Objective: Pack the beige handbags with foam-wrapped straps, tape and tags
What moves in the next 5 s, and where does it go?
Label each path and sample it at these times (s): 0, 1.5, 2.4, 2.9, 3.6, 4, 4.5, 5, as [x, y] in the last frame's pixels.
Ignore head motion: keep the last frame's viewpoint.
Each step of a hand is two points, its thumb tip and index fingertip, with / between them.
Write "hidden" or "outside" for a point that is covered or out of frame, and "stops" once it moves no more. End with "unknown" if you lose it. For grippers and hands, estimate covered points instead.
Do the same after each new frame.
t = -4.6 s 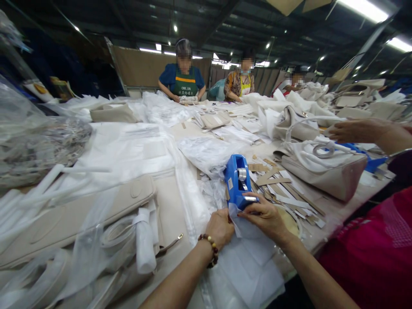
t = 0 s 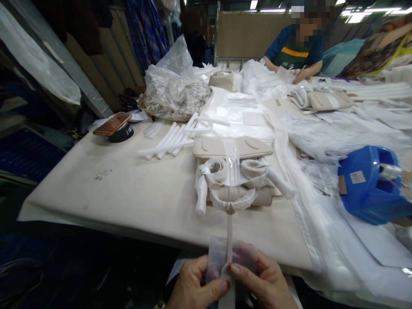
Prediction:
thin white wrapping sheet: [230, 262] [240, 279] [235, 279] [234, 277] [246, 291] [242, 286] [235, 289] [215, 277]
right hand: [234, 266]/[225, 251] [229, 286]/[230, 274] [231, 286]/[233, 260] [234, 295]/[232, 244] outside/[228, 262] [264, 288]/[255, 261] [239, 263]/[228, 266] [224, 259]/[228, 263]

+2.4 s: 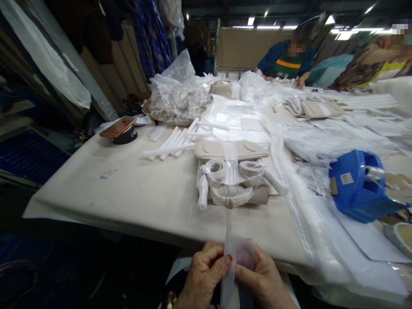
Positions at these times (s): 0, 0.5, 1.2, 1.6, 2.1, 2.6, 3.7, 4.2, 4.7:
thin white wrapping sheet: [234, 268] [234, 267] [244, 278] [241, 275] [235, 276] [216, 266] [216, 253] [215, 249] [215, 258]
left hand: [233, 257]/[239, 258] [235, 249]/[237, 257] [243, 253]/[238, 262] [246, 256]/[243, 261] [240, 259]/[239, 261] [225, 273]/[229, 268] [221, 253]/[219, 248] [221, 250]/[224, 245] [223, 241]/[225, 248]
right hand: [231, 272]/[232, 252] [234, 280]/[232, 239] outside/[228, 254] [261, 277]/[253, 254] [239, 252]/[228, 256] [224, 249]/[228, 254] [218, 242]/[223, 232] [218, 241]/[222, 235] [225, 237]/[225, 233]

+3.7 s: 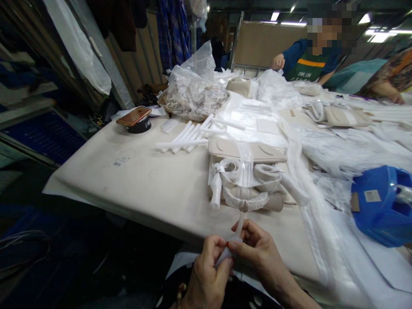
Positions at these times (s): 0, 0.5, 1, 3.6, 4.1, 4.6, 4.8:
thin white wrapping sheet: [225, 255] [224, 251] [225, 260] hidden hidden [232, 260] [232, 261]
left hand: [229, 256]/[228, 250] [230, 252]/[233, 248] [233, 244]/[234, 251] unknown
right hand: [230, 245]/[234, 234] [230, 243]/[232, 238] [237, 240]/[236, 236] outside outside [242, 254]/[247, 268] [233, 240]/[240, 254]

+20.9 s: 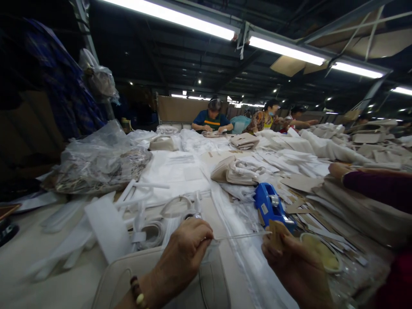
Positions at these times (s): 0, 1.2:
brown hang tag with string: [278, 235] [252, 253]
left hand: [209, 237]/[214, 245] [213, 235]/[206, 232]
right hand: [285, 237]/[276, 229] [260, 260]/[251, 248]

